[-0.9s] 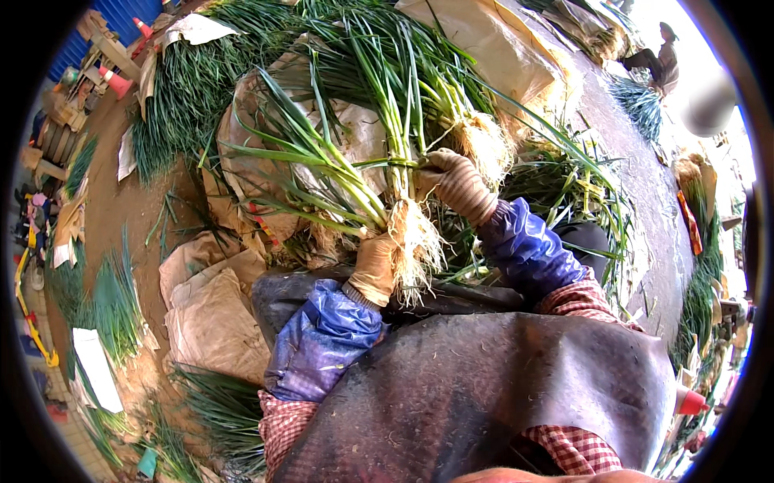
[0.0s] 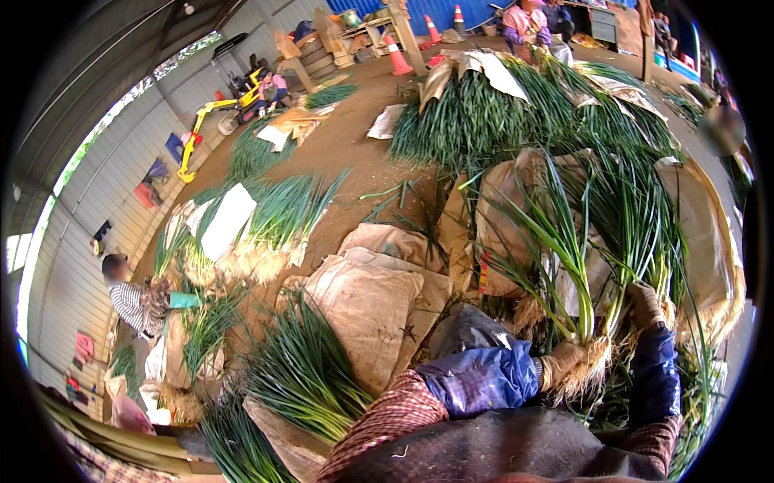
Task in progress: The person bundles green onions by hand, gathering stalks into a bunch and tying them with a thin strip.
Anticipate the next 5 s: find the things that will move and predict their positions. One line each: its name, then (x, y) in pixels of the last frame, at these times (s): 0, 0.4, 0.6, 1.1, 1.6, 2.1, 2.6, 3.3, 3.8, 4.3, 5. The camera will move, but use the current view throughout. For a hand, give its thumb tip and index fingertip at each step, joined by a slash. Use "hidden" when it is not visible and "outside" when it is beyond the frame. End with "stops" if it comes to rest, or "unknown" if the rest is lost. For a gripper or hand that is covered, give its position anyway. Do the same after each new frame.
bunch of green onions with roots: (593, 296) (586, 296) (593, 289) (583, 304) (593, 301) (594, 310) (597, 312) (597, 312) (591, 309) (584, 309) (578, 310)
left hand: (598, 356)/(606, 341) (596, 339)/(601, 335) (593, 336)/(597, 342) (582, 332)/(589, 338) (583, 331)/(590, 339) (588, 332)/(598, 346) (586, 330)/(592, 346) (583, 339)/(588, 353) (583, 362)/(589, 354) (575, 351)/(581, 348) (579, 365)/(590, 357)
right hand: (630, 288)/(628, 288) (639, 300)/(639, 296) (611, 328)/(608, 327) (634, 345)/(638, 326) (623, 325)/(626, 319) (589, 378)/(586, 374) (662, 326)/(657, 307) (646, 314)/(630, 318) (610, 322)/(617, 319) (602, 327)/(589, 329) (637, 294)/(633, 296)

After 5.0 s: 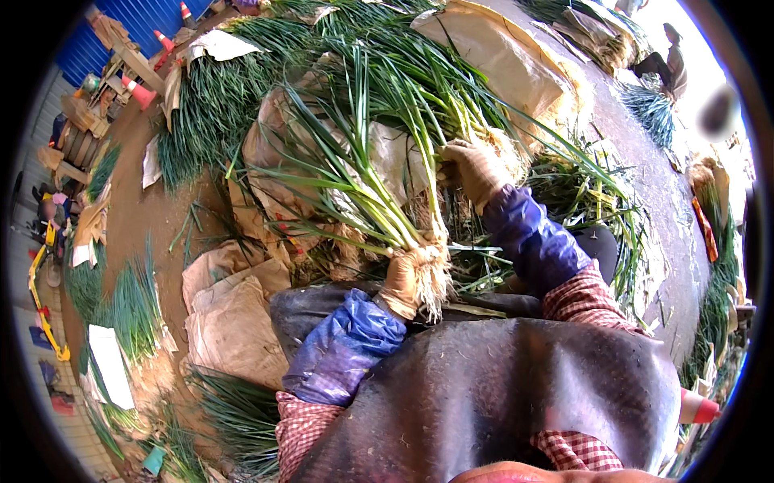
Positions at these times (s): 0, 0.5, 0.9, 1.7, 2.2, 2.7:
bunch of green onions with roots: (389, 208) (392, 212) (394, 209) (400, 207) (407, 209) (397, 207)
left hand: (433, 253)/(438, 238) (425, 237)/(429, 227) (428, 238)/(431, 225) (427, 240)/(427, 227) (443, 247)/(437, 233) (431, 237)/(426, 227)
right hand: (445, 148)/(442, 153) (450, 278)/(451, 283) (464, 237)/(459, 228) (452, 222)/(455, 226) (455, 226)/(453, 220) (469, 303)/(464, 298)

